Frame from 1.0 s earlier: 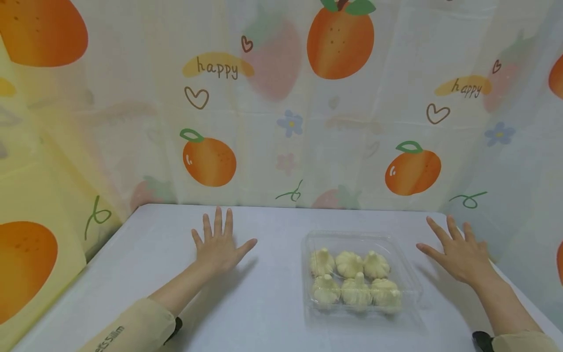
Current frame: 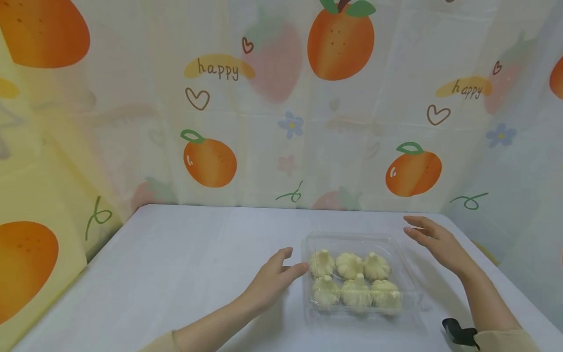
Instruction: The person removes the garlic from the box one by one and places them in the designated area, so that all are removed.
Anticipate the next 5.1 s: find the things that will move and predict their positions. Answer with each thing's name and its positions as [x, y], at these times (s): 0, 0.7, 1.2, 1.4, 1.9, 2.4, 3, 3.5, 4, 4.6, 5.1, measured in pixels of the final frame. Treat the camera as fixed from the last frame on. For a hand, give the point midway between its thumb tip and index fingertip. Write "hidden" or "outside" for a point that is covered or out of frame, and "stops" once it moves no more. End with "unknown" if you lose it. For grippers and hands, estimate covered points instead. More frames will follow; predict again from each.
left hand: [294, 254] [313, 277] [311, 283] stops
right hand: [398, 224] [384, 234] [383, 238] [381, 239] [381, 240] [381, 241] [380, 241] [381, 242] [381, 242] [385, 240] [388, 246]

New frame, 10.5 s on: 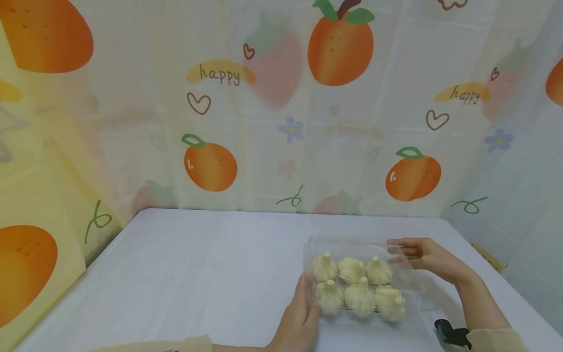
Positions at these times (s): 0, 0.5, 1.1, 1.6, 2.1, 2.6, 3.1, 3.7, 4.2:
left hand: [306, 284] [305, 284] [307, 285] [306, 282] [307, 258] [325, 258] [331, 280] [330, 290] [326, 291]

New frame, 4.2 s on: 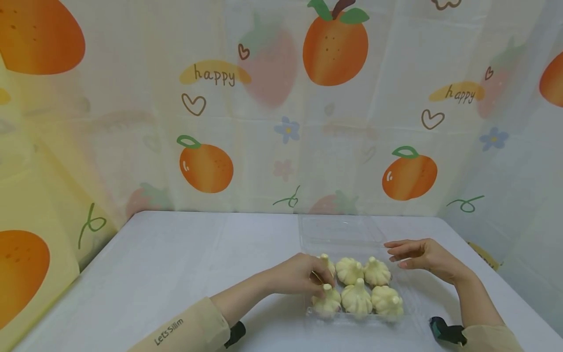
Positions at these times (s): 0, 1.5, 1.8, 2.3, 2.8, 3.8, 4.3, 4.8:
white garlic bulb: [325, 301] [335, 283] [329, 267] [307, 242] [282, 228] [260, 231] [261, 240] [262, 242]
left hand: [324, 292] [331, 269] [323, 256] [299, 232] [275, 218] [256, 221] [258, 228] [259, 230]

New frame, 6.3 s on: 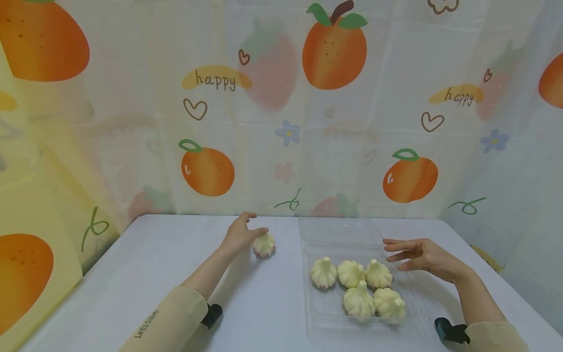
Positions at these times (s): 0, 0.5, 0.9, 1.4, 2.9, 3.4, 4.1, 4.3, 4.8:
white garlic bulb: [359, 302] [359, 302] [359, 302] [359, 302] [360, 304] [360, 305] [361, 302] [360, 301] [359, 291]
left hand: [256, 222] [263, 209] [306, 223] [346, 263] [358, 297] [357, 299] [357, 298] [357, 296] [355, 283]

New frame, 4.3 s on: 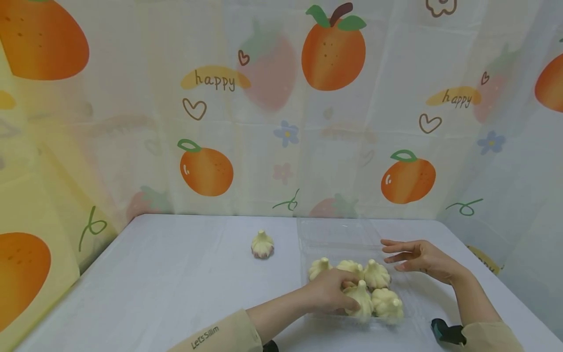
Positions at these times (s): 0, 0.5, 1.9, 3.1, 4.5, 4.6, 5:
white garlic bulb: [357, 301] [356, 291] [273, 224] [230, 233] [230, 243] stops
left hand: [355, 296] [353, 283] [270, 218] [226, 228] [226, 238] stops

